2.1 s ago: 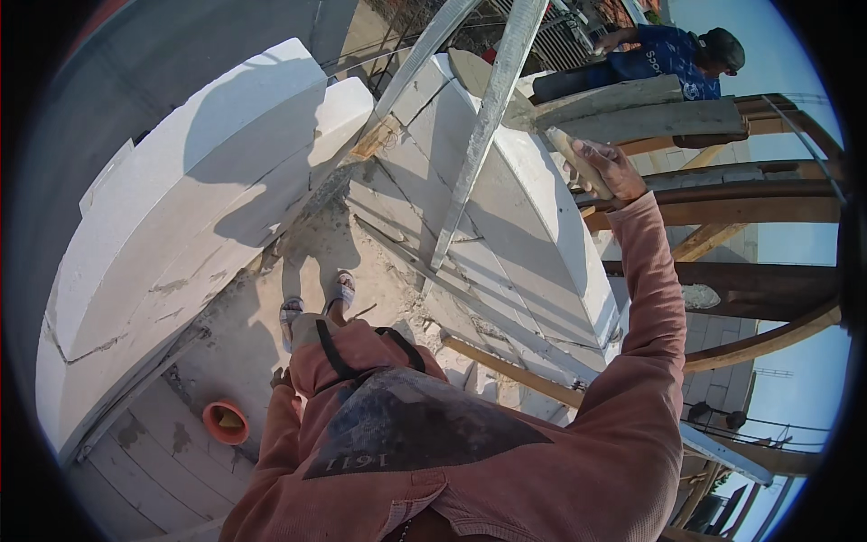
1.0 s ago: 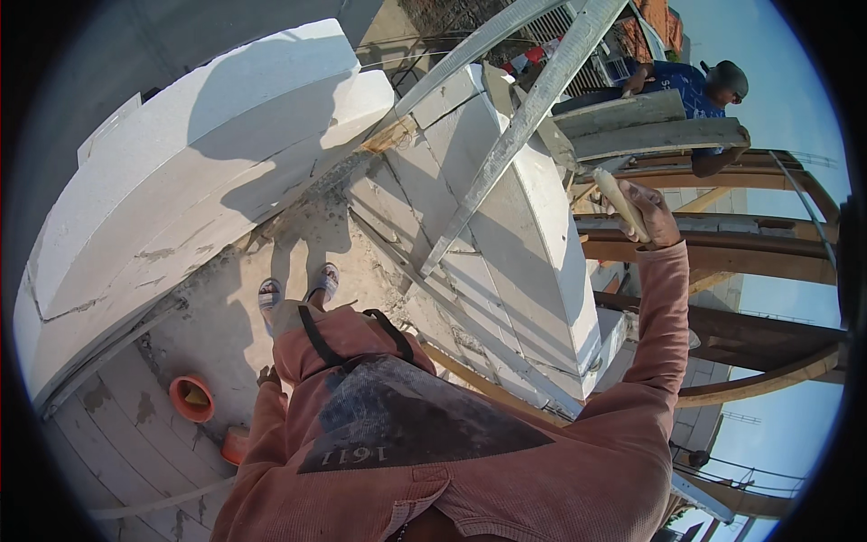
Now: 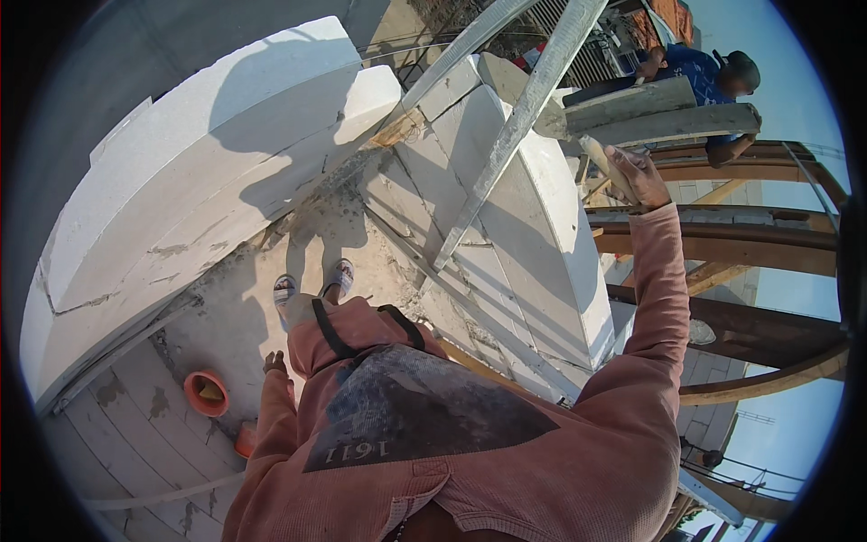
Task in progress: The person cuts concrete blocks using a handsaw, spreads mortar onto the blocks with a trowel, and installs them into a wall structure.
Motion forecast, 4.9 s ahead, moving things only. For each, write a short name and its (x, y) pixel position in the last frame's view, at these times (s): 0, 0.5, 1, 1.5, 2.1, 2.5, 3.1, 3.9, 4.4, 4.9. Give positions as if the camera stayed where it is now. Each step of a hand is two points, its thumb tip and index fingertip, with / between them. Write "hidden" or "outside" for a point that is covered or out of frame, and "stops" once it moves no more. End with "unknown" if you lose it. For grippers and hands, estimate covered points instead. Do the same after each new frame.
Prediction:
wooden-handled mortar trowel: (580, 141) (626, 202) (562, 403) (347, 452) (305, 469) (303, 462) (294, 471) (344, 463) (373, 467) (373, 465)
right hand: (614, 143)/(604, 158) (653, 214)/(639, 222) (547, 442)/(536, 414) (347, 457)/(334, 451) (303, 467)/(291, 466) (300, 461)/(288, 460) (290, 468)/(274, 459) (339, 461)/(325, 456) (372, 466)/(359, 464) (373, 465)/(362, 462)

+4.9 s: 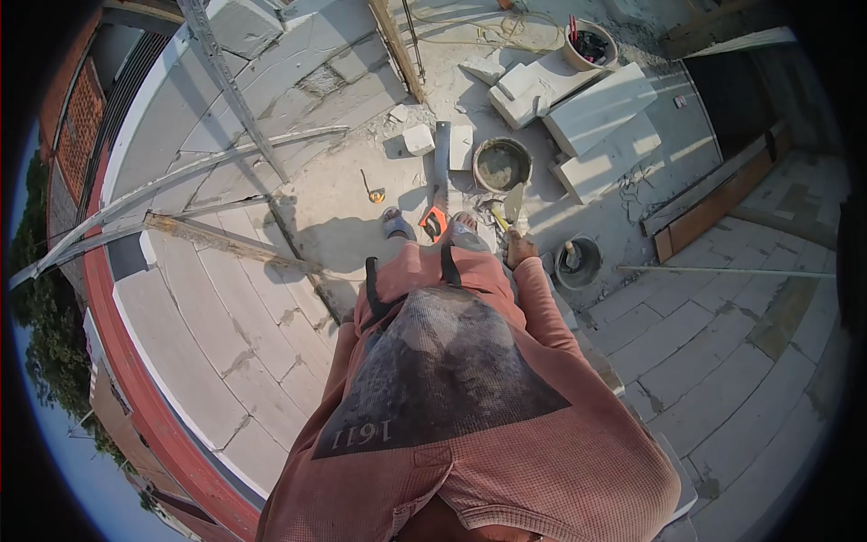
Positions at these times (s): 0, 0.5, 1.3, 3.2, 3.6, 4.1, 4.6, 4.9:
wooden-handled mortar trowel: (513, 220) (510, 217) (504, 255) (513, 237) (536, 252) (508, 264) (494, 262) (494, 259)
left hand: (361, 287)/(362, 293) (350, 277)/(348, 280) (334, 239)/(333, 240) unknown
right hand: (511, 221)/(506, 231) (510, 219)/(504, 230) (499, 258)/(492, 269) (513, 241)/(505, 251) (507, 248)/(508, 244) (504, 266)/(496, 275) (491, 269)/(482, 281) (488, 266)/(477, 279)

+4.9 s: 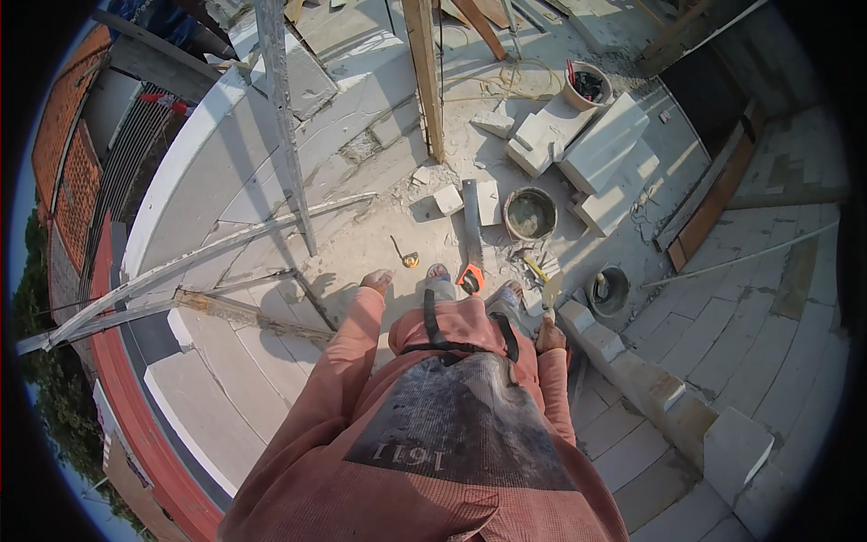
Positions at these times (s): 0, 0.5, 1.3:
wooden-handled mortar trowel: (550, 301) (554, 304) (557, 254)
left hand: (390, 267)/(393, 273) (386, 328)/(380, 321) (406, 336)/(399, 326)
right hand: (546, 308)/(537, 322) (552, 309)/(542, 324) (556, 254)/(550, 257)

